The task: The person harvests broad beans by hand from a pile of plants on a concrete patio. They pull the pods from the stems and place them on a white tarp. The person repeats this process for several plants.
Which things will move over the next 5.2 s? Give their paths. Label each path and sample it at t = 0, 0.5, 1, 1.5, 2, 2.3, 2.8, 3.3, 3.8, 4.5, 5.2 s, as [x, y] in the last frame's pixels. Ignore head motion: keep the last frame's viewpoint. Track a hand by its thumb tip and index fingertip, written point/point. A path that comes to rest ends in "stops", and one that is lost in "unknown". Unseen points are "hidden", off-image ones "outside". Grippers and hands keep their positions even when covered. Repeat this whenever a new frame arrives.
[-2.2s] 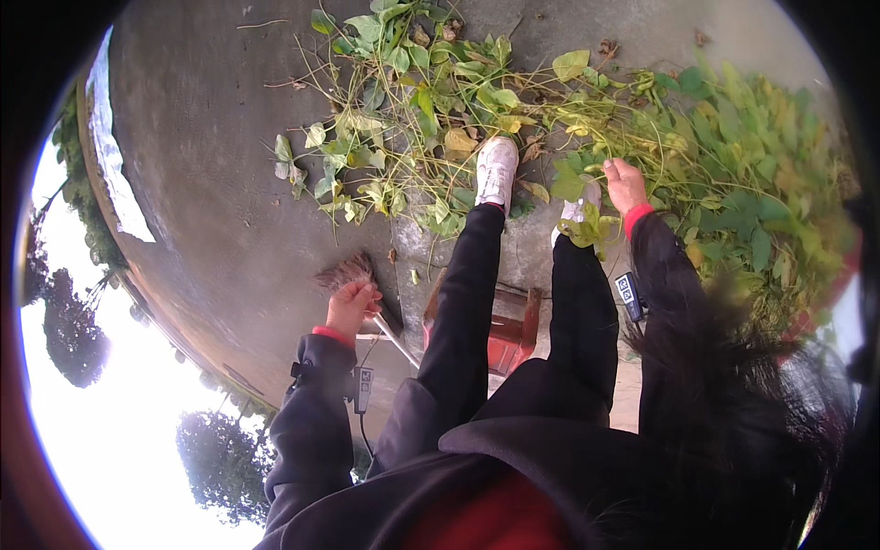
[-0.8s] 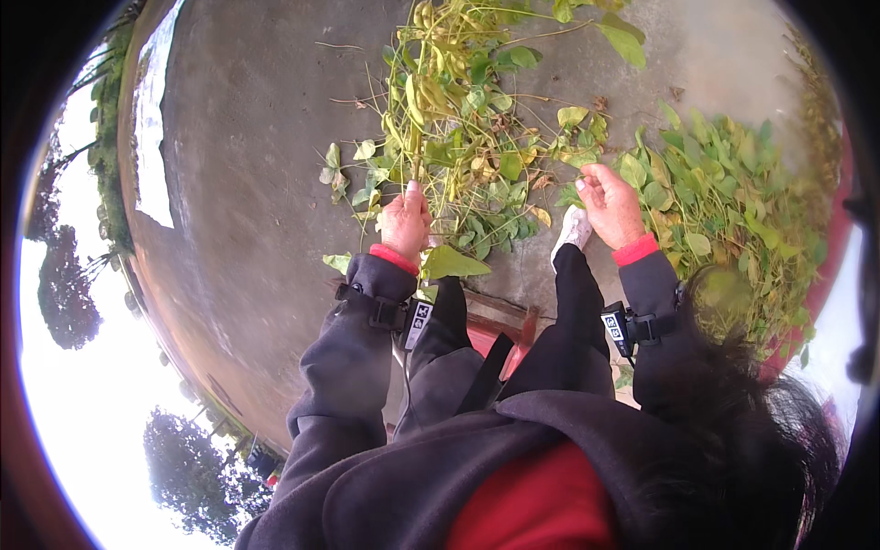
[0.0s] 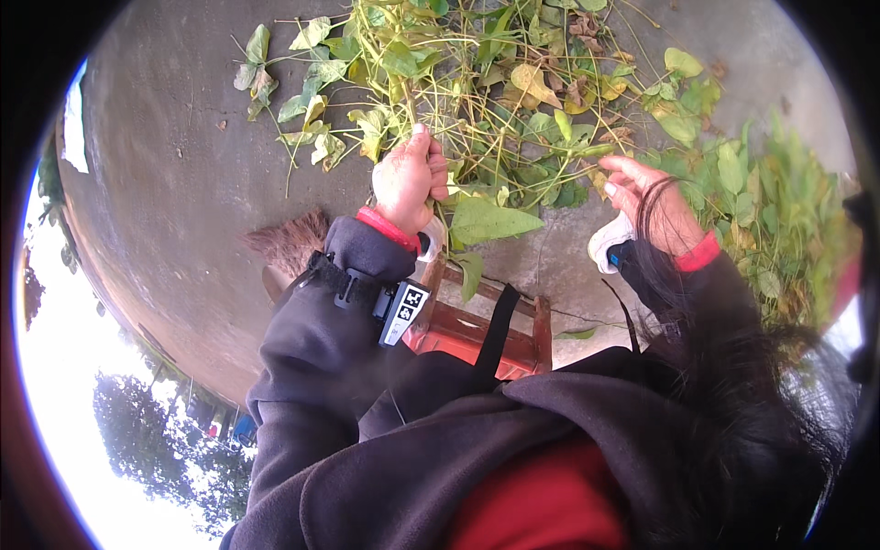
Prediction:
leafy bean plant with pods: [401, 48] [364, 38] [397, 102] [452, 89] [343, 197] stops
thin bean branch with pods: hidden hidden [468, 247] [716, 100] [379, 260] [341, 254] [425, 154] [419, 123] [431, 120] [429, 157] [448, 121]
left hand: [419, 129]/[433, 152] [371, 119]/[379, 143] [445, 151]/[434, 184] [482, 172]/[468, 177] [522, 254]/[521, 227] [477, 245]/[483, 229] [455, 218]/[464, 211] [455, 213]/[461, 206] [448, 208]/[454, 203] [429, 185]/[429, 178] [457, 190]/[457, 181]
right hand: [608, 188]/[604, 165] [559, 241]/[541, 200] [440, 185]/[440, 159] [835, 221]/[789, 194] [485, 308]/[469, 284] [461, 307]/[471, 289] [480, 226]/[490, 230] [473, 214]/[480, 200] [465, 199]/[481, 152] [535, 218]/[542, 203] [482, 178]/[527, 183]

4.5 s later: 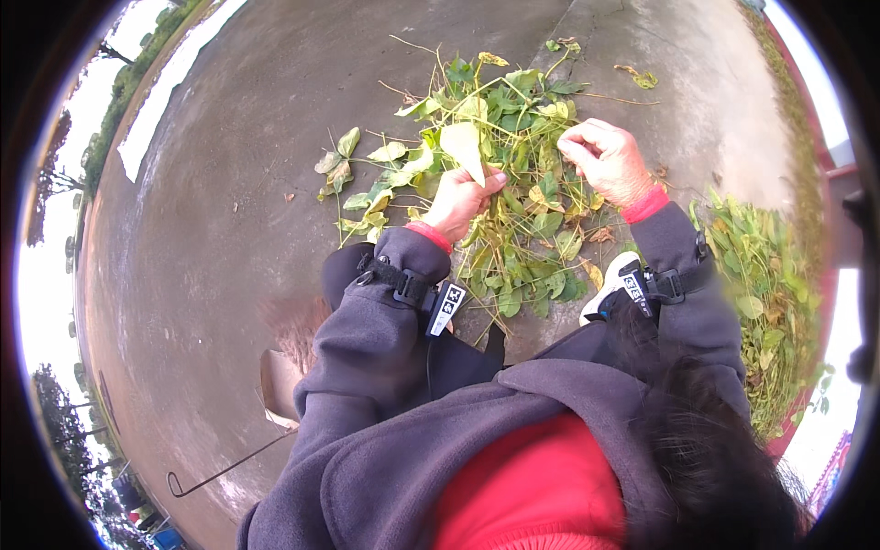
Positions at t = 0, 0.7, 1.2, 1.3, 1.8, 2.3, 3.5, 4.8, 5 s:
thin bean branch with pods: [516, 137] [520, 134] [554, 112] [552, 118] [487, 157] [514, 185] [498, 178] [505, 165] [507, 162]
left hand: [503, 178]/[501, 178] [517, 186]/[515, 188] [516, 187]/[516, 187] [517, 183]/[518, 183] [501, 181]/[503, 183] [505, 190]/[505, 190] [482, 164]/[491, 165] [501, 168]/[496, 164] [497, 157]/[494, 160]
right hand: [566, 143]/[568, 141] [538, 151]/[557, 167] [534, 141]/[537, 167] [539, 137]/[539, 164] [602, 92]/[598, 118] [559, 136]/[569, 154] [574, 129]/[588, 138] [511, 173]/[520, 173] [509, 171]/[511, 166]

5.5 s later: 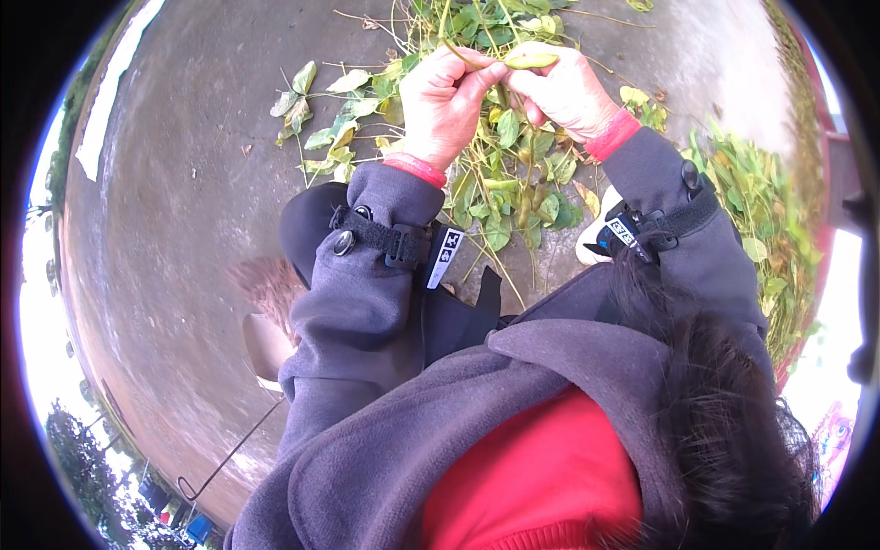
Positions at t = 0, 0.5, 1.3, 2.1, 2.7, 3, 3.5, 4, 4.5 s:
thin bean branch with pods: [509, 69] [512, 64] [523, 73] [583, 41] [521, 41] [516, 66] [511, 93] [379, 62] [405, 62]
left hand: [501, 70]/[495, 65] [490, 62]/[499, 67] [487, 61]/[487, 60] [520, 91]/[517, 89] [525, 87]/[513, 64] [520, 87]/[527, 85] [504, 77]/[511, 76] [364, 52]/[368, 49] [390, 52]/[395, 48]
right hand: [506, 75]/[504, 78] [522, 70]/[515, 81] [537, 71]/[539, 81] [594, 24]/[580, 29] [540, 43]/[524, 39] [542, 76]/[526, 46] [535, 72]/[541, 70] [541, 114]/[536, 109] [495, 120]/[496, 108]

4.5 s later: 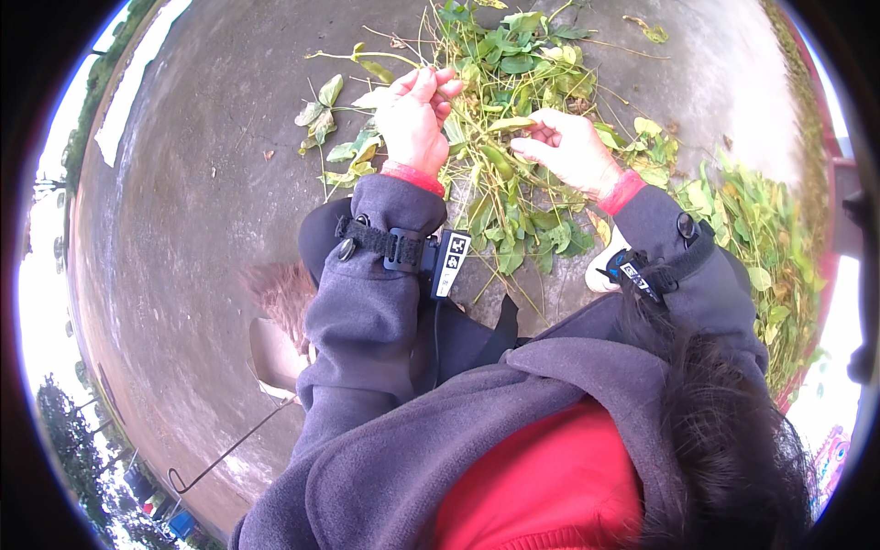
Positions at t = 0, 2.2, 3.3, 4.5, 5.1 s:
thin bean branch with pods: [437, 82] [493, 123] [332, 92] [346, 246] hidden
left hand: [423, 71]/[429, 69] [488, 100]/[501, 117] [265, 47]/[283, 48] [371, 331]/[365, 330] [304, 108]/[307, 109]
right hand: [518, 145]/[520, 133] [515, 124]/[527, 125] [523, 110]/[524, 94] [753, 117]/[747, 108] [723, 360]/[718, 365]

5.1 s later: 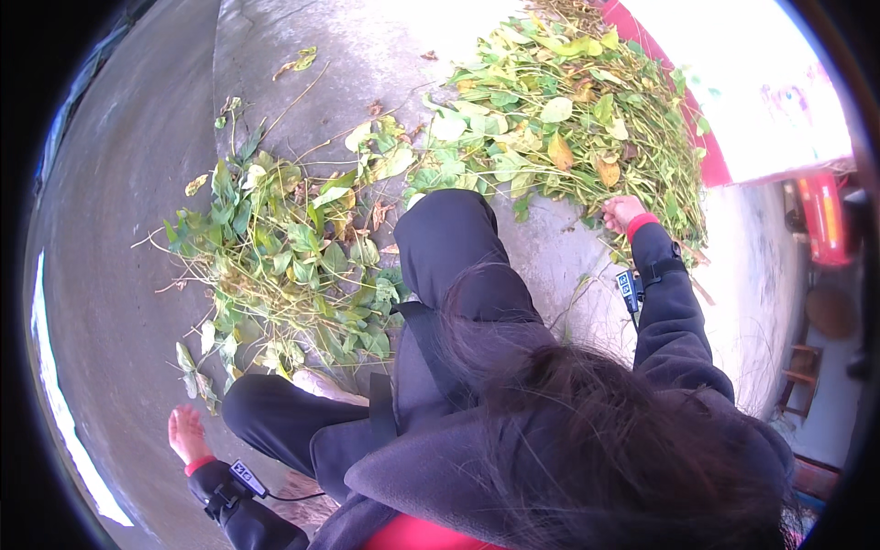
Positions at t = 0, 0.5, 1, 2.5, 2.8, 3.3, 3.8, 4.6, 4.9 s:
bean plant with thick woody stalk: [591, 131] [591, 131] [612, 175] [474, 44] outside [201, 166] [231, 256] [210, 261] [215, 262]
left hand: [174, 409]/[177, 405] [325, 263]/[331, 267] [275, 300]/[280, 306] [267, 291]/[276, 288] [251, 300]/[261, 301] [221, 275]/[233, 259] [259, 289]/[270, 295] [223, 309]/[227, 307] [226, 302]/[234, 299]
right hand: [604, 201]/[605, 209] [677, 259]/[677, 257] [664, 256]/[672, 246] [660, 185]/[665, 215] outside/[436, 12] [245, 239]/[261, 255] [274, 305]/[289, 324] [278, 148]/[300, 141] [252, 261]/[281, 255]

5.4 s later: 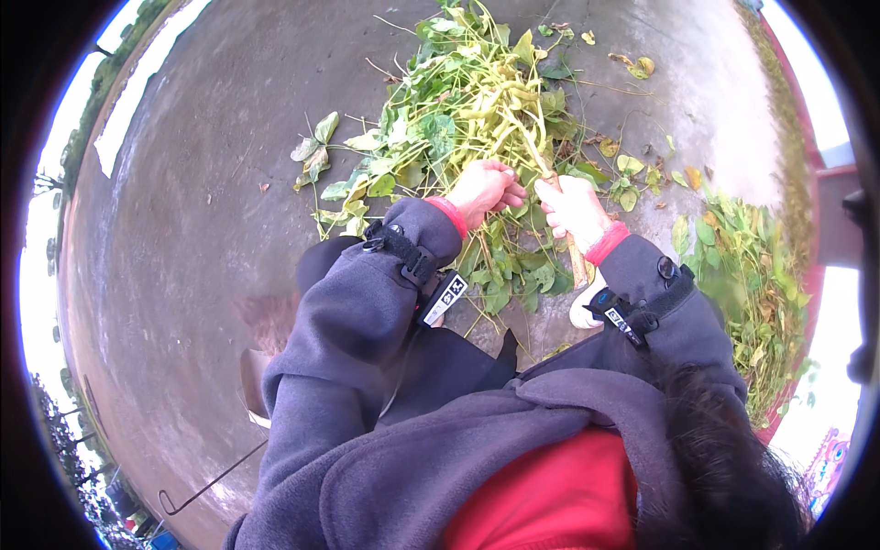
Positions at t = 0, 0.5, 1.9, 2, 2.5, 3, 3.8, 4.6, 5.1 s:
bean plant with thick woody stalk: [492, 110] [490, 41] [480, 124] [475, 120] [470, 128] [470, 131] [479, 129] [479, 131] [467, 123]
left hand: [511, 174]/[517, 178] [477, 100]/[492, 105] [488, 154]/[490, 154] [484, 155]/[485, 155] [484, 157]/[485, 159] [504, 166]/[505, 165] [504, 168]/[503, 166] [511, 175]/[510, 175] [493, 151]/[494, 156]
right hand: [538, 184]/[544, 198] [557, 181]/[550, 187] [543, 169]/[537, 163] [598, 114]/[590, 117] [683, 105]/[685, 95] [515, 178]/[516, 161] [569, 153]/[567, 131] [531, 202]/[534, 199] [541, 187]/[552, 190]

